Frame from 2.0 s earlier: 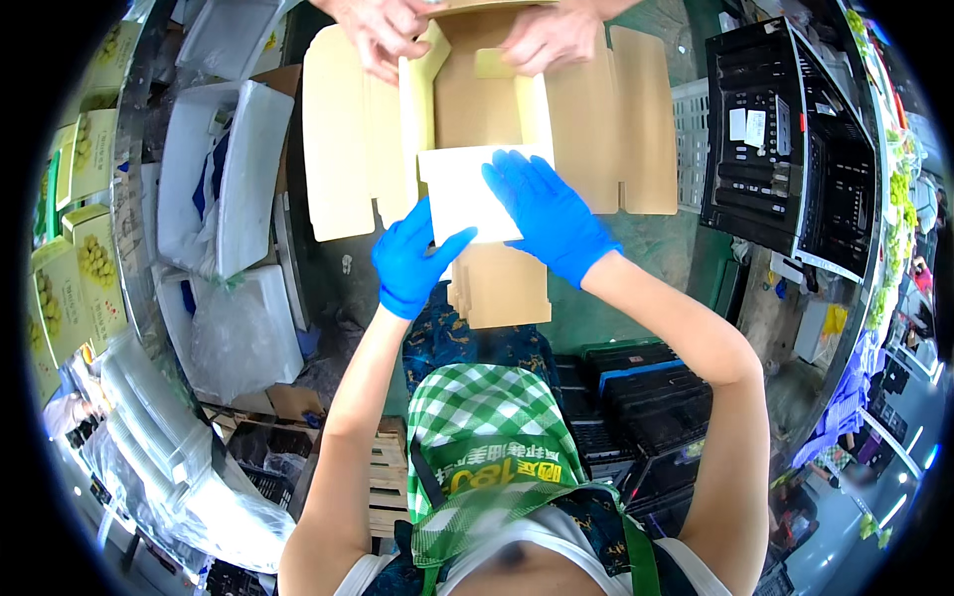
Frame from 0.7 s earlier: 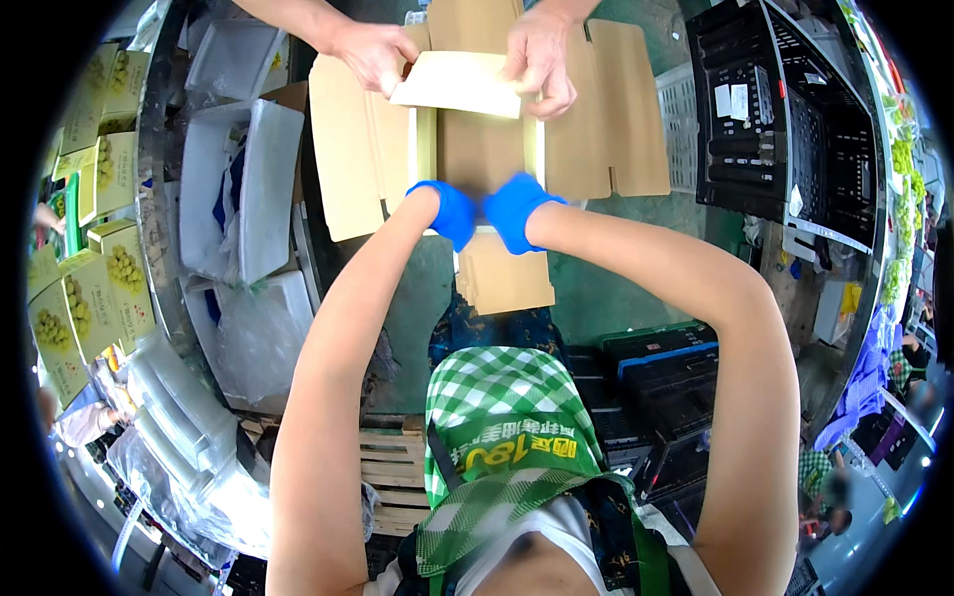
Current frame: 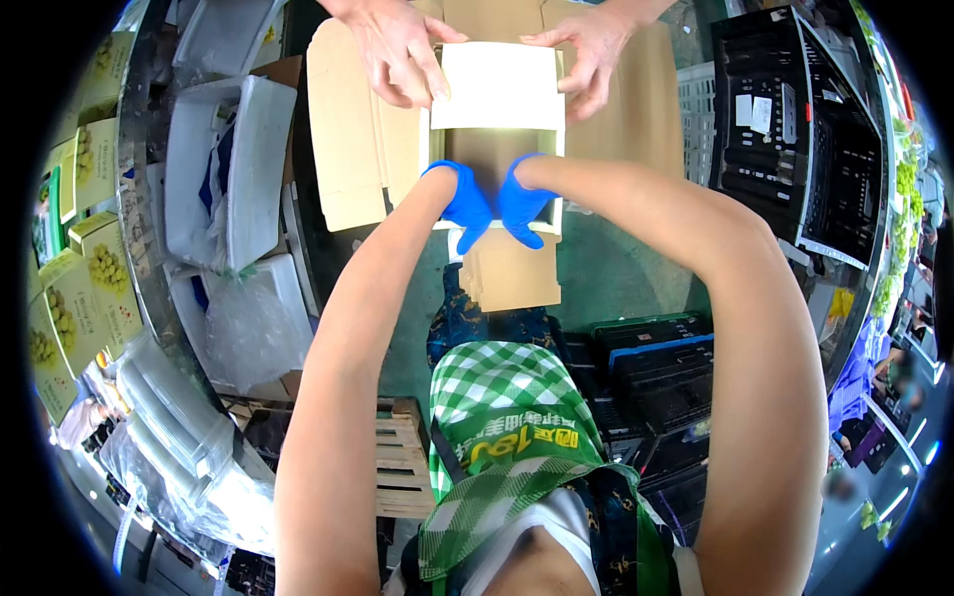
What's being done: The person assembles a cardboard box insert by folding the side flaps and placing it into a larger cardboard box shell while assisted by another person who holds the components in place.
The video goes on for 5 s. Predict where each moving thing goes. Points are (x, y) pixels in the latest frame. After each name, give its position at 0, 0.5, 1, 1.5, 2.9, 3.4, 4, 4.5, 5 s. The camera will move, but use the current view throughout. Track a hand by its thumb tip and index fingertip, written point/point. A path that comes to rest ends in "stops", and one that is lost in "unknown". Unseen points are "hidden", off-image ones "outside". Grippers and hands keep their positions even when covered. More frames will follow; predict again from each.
yellow cardboard box: (496, 146) (497, 136) (499, 141) (494, 140) (507, 131) (498, 120) (485, 125) (488, 117) (492, 118)
left hand: (453, 248)/(464, 229) (476, 234)/(470, 224) (455, 251)/(460, 231) (476, 236)/(457, 183) (498, 234)/(487, 218) (494, 224)/(440, 159) (474, 220)/(418, 161) (488, 217)/(426, 161) (488, 215)/(429, 163)
right hand: (546, 239)/(520, 220) (546, 233)/(534, 226) (557, 246)/(538, 235) (550, 237)/(546, 239) (573, 202)/(563, 199) (590, 173)/(574, 176) (556, 165)/(560, 142) (491, 236)/(461, 196) (503, 227)/(473, 224)

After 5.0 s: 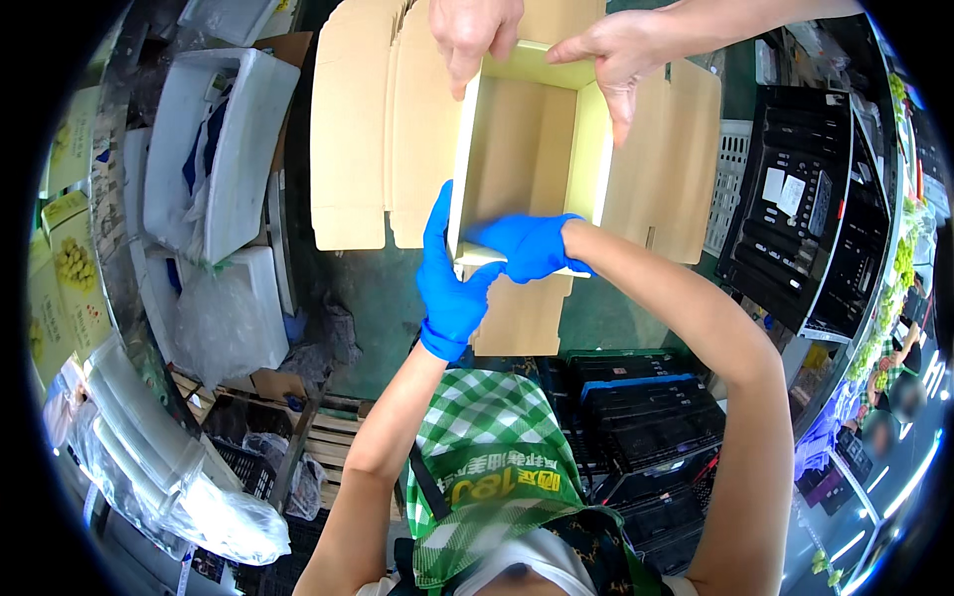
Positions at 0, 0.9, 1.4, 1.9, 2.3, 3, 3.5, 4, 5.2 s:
yellow cardboard box: (520, 313) (520, 313) (520, 313) (520, 313) (539, 144) (537, 170) (533, 169) (552, 177) (541, 169)
left hand: (504, 262)/(449, 194) (411, 182)/(434, 152) (436, 192)/(433, 162) (434, 269)/(401, 241) (337, 172)/(309, 163) (374, 204)/(351, 172) (424, 195)/(362, 166) (510, 180)/(462, 133) (511, 235)/(531, 201)
right hand: (516, 273)/(482, 262) (633, 229)/(646, 193) (621, 182)/(594, 165) (556, 263)/(588, 247) (673, 188)/(687, 189) (661, 214)/(667, 200) (608, 193)/(632, 195) (575, 184)/(611, 158) (547, 235)/(561, 224)

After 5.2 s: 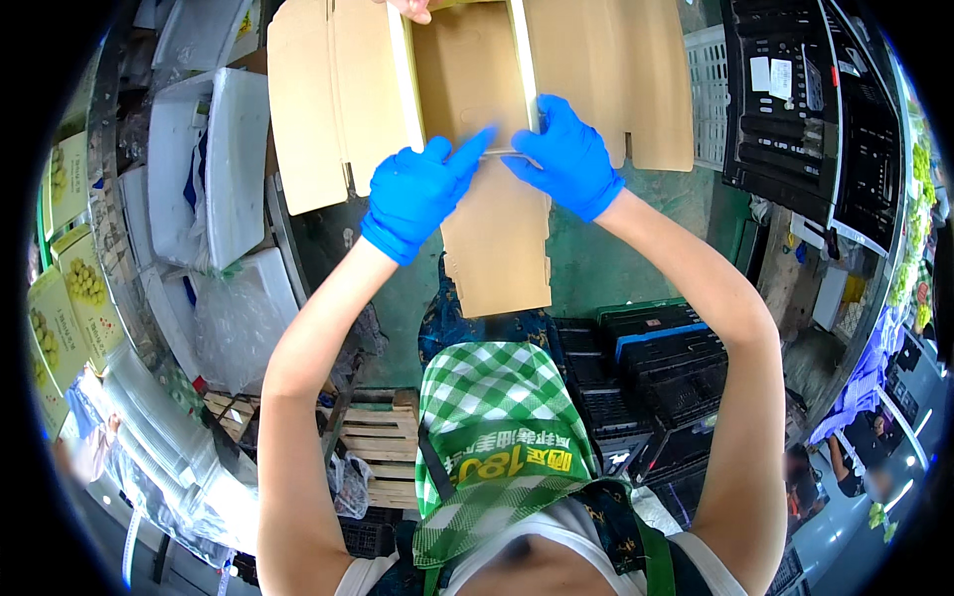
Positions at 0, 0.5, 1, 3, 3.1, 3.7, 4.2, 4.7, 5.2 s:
left hand: (472, 172)/(483, 131) (484, 170)/(456, 170) (493, 188)/(460, 192) (464, 193)/(449, 189) (455, 185)/(451, 192) (456, 209)/(460, 181) (449, 228)/(464, 203) (452, 224)/(468, 193) (464, 195)/(470, 170)
right hand: (513, 166)/(525, 151) (558, 188)/(579, 151) (560, 252)/(549, 236) (527, 182)/(517, 180) (534, 182)/(525, 179) (545, 195)/(524, 164) (558, 191)/(525, 195) (560, 187)/(545, 185) (520, 180)/(497, 140)

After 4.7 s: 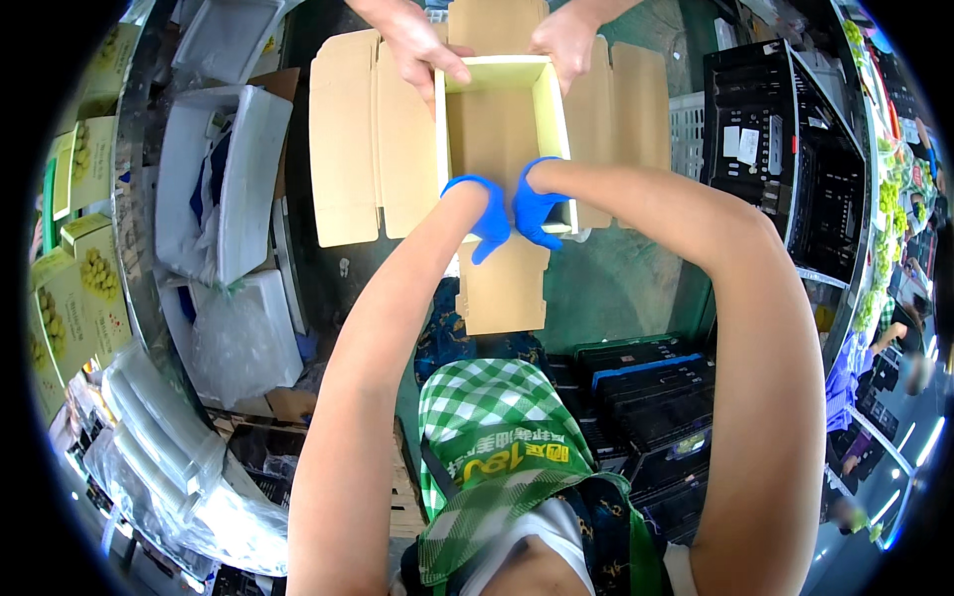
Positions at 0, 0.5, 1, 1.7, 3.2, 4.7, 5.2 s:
left hand: (474, 263)/(482, 236) (482, 239)/(488, 218) (457, 258)/(424, 205) (456, 269)/(440, 225) (517, 241)/(511, 232) (524, 245)/(517, 238) (532, 234)/(516, 231)
right hand: (560, 238)/(547, 234) (530, 231)/(514, 197) (546, 259)/(543, 244) (538, 273)/(468, 246) (576, 227)/(579, 195) (578, 222)/(561, 207) (600, 222)/(585, 205)

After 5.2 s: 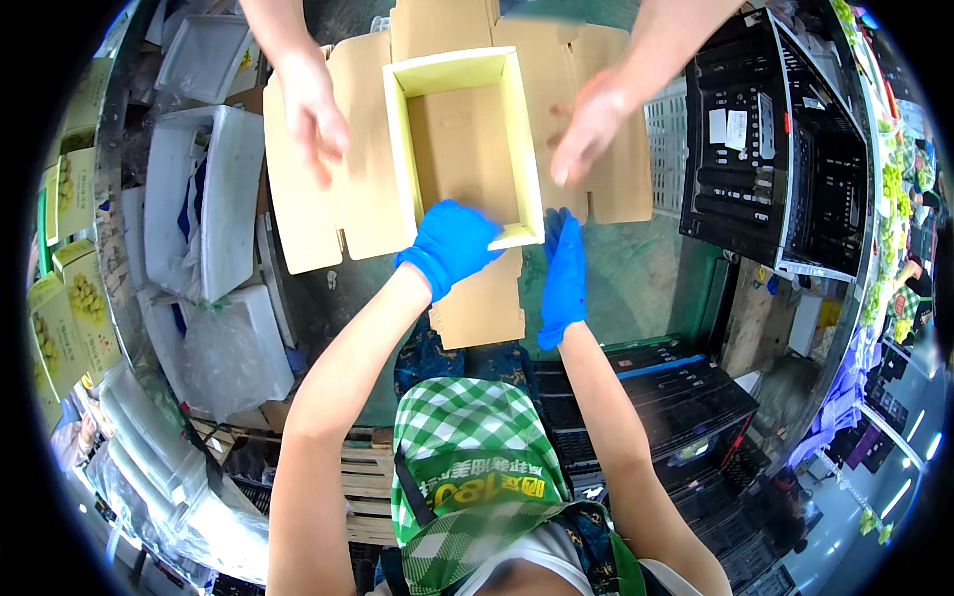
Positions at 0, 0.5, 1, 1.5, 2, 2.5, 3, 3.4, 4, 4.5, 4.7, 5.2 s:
yellow cardboard box: (465, 146) (451, 92) (450, 94) (450, 94) (450, 94) hidden hidden hidden hidden hidden hidden hidden
yellow cardboard box: (479, 301) (479, 301) (479, 301) (472, 158) (464, 177) (455, 182) (450, 181) (459, 161) (441, 191) (430, 185) (435, 176) (452, 176)
left hand: (499, 243)/(483, 241) (493, 186)/(481, 178) (410, 236)/(382, 197) (312, 217)/(275, 211) (271, 236)/(268, 231) (392, 218)/(349, 186) (379, 207)/(327, 189) (431, 180)/(397, 127) (378, 276)/(398, 251) (414, 259)/(418, 237) (437, 247)/(453, 215) (455, 249)/(436, 249)
right hand: (572, 226)/(559, 208) (548, 149)/(536, 140) (570, 236)/(582, 221) (628, 153)/(653, 163) (649, 190)/(660, 199) (545, 215)/(575, 176) (545, 189)/(573, 185) (499, 168)/(525, 144) (520, 248)/(504, 219) (483, 257)/(495, 241) (460, 251)/(459, 230) (489, 347)/(499, 345)

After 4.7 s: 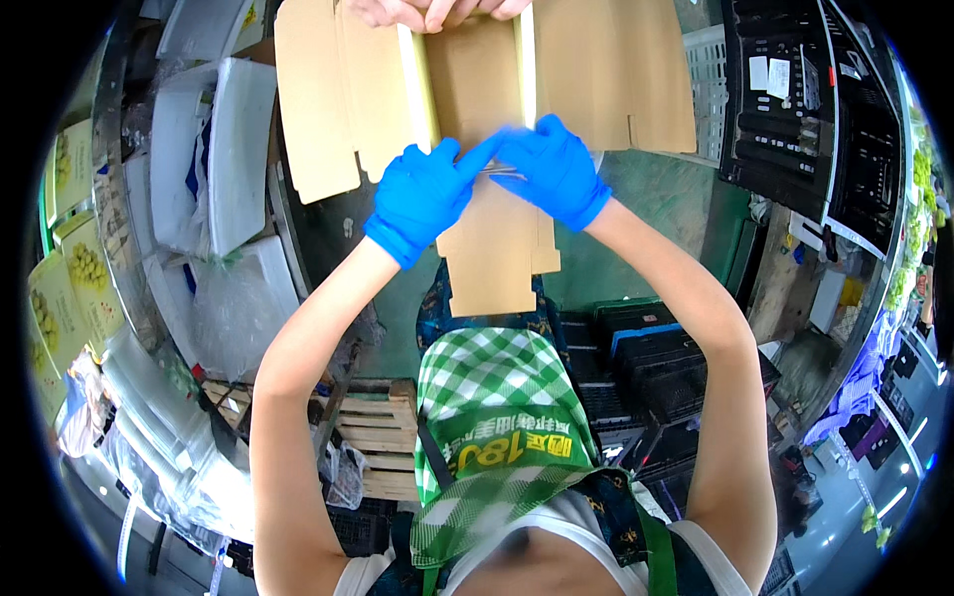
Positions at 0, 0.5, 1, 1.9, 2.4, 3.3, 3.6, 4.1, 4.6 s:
yellow cardboard box: (474, 86) (486, 96) (499, 95) (492, 92) (475, 99) (467, 73) (465, 83) (459, 80) (485, 89)
left hand: (469, 176)/(487, 142) (489, 179)/(467, 179) (497, 175)/(479, 170) (454, 173)/(449, 155) (479, 199)/(477, 158) (449, 183)/(446, 175) (450, 188)/(448, 177) (470, 197)/(468, 196) (473, 206)/(472, 207)
right hand: (494, 180)/(493, 157) (519, 290)/(529, 288) (564, 235)/(601, 185) (548, 160)/(576, 120) (510, 170)/(520, 143) (534, 181)/(525, 171) (533, 180)/(518, 167) (527, 188)/(516, 152) (566, 201)/(569, 165)

